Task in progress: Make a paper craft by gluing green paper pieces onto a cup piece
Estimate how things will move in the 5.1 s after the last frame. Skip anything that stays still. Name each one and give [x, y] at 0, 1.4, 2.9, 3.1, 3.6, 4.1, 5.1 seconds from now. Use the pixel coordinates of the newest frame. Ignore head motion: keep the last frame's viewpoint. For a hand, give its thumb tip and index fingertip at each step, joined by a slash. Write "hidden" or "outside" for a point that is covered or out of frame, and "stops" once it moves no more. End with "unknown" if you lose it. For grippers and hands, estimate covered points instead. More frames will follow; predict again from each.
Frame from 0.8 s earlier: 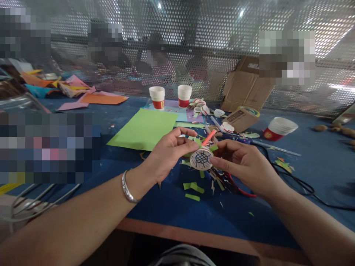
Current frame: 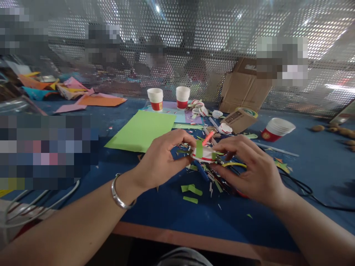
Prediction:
paper turtle craft (patterned cup base with green pieces): [204, 153] [199, 146] [194, 145] [189, 140] [170, 118] [173, 114] [175, 113]
left hand: [195, 156]/[197, 150] [199, 151]/[190, 145] [193, 144]/[183, 129] [188, 137]/[178, 127] [166, 114]/[161, 117] [172, 107]/[169, 106] [179, 117]/[176, 112]
right hand: [215, 163]/[213, 152] [213, 152]/[212, 146] [212, 155]/[214, 137] [212, 154]/[212, 139] [213, 156]/[212, 147] [214, 156]/[211, 150] [213, 156]/[210, 150]

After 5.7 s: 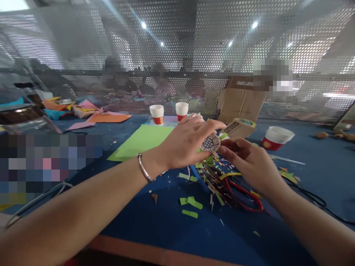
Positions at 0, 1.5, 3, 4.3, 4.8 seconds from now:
paper turtle craft (patterned cup base with green pieces): [210, 143] [208, 157] [205, 162] [179, 120] hidden
left hand: [213, 152]/[224, 130] [207, 155]/[203, 138] [212, 158]/[205, 157] [177, 118]/[174, 118] unknown
right hand: [217, 148]/[219, 149] [217, 149]/[215, 157] [216, 152]/[214, 159] [220, 151]/[218, 154] [221, 152]/[219, 156]

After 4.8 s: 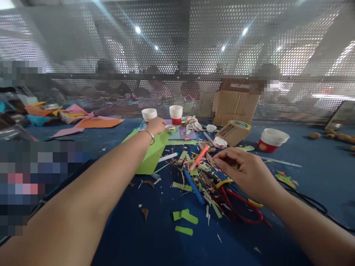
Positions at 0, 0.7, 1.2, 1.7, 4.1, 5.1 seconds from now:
blue pen: [194, 187] [194, 187] [194, 187] [194, 187] [190, 189] [204, 196]
right hand: [217, 159]/[214, 163] [220, 157]/[217, 160] [224, 157]/[223, 158] [220, 158]/[221, 161] [206, 196]/[211, 196] [213, 195]/[217, 200]

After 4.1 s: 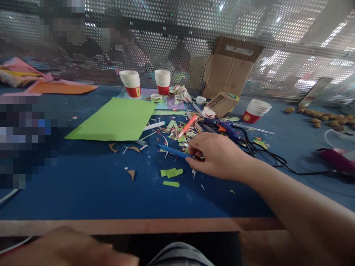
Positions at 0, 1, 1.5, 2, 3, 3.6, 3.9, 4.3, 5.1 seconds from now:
orange marker: [187, 126] [187, 126] [187, 126] [187, 126] [177, 117] [179, 113] hidden hidden hidden
small green paper piece: hidden hidden hidden hidden hidden [179, 118] [190, 118] [198, 125] [198, 130]
blue pen: [175, 152] [188, 156] stops
right hand: [190, 157]/[195, 157] [197, 154]/[201, 159] [203, 141]/[206, 144] [204, 139]/[207, 143] [204, 140]/[206, 143] [205, 139]/[208, 141] [206, 131]/[209, 134] [206, 124]/[208, 126] [201, 132]/[202, 134]

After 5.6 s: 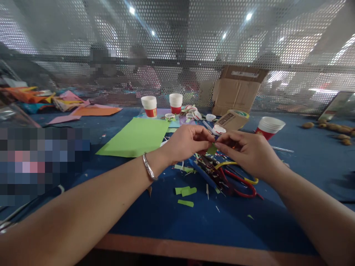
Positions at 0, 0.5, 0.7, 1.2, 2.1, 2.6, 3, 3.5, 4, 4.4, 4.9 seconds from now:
small green paper piece: [212, 149] [213, 151] [212, 150] [205, 137] [207, 127] [208, 125] [212, 128] [214, 128] stops
left hand: [215, 146]/[214, 142] [216, 149]/[216, 149] [215, 150]/[214, 150] [206, 134]/[203, 135] [203, 126]/[201, 126] [205, 125]/[203, 126] [209, 127]/[207, 128] [212, 126]/[209, 129] [213, 125]/[210, 130] [213, 127]/[211, 130] [213, 128]/[209, 132]
right hand: [216, 146]/[217, 148] [217, 146]/[219, 152] [216, 146]/[219, 152] [214, 163]/[222, 169] [214, 144]/[226, 148] [218, 135]/[216, 143] [219, 135]/[217, 143] [221, 135]/[221, 144] stops

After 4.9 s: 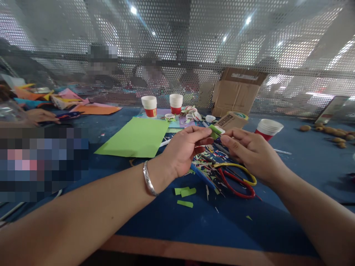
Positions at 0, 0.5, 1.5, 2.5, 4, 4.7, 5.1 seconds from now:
small green paper piece: [215, 131] [217, 131] [208, 134] [218, 138] [219, 143] [219, 146] [218, 147]
small metal scissors: [221, 135] [222, 132] [228, 131] [231, 127] [228, 132] stops
left hand: [214, 129]/[209, 133] [214, 128]/[210, 132] [215, 130]/[204, 126] [221, 140]/[215, 141] [220, 140]/[219, 143] [223, 144]/[219, 146] [220, 147]/[219, 149]
right hand: [220, 137]/[221, 147] [223, 136]/[225, 147] [220, 137]/[224, 138] [222, 133]/[227, 141] [219, 141]/[222, 142] [218, 142]/[221, 144] [219, 140]/[220, 146]

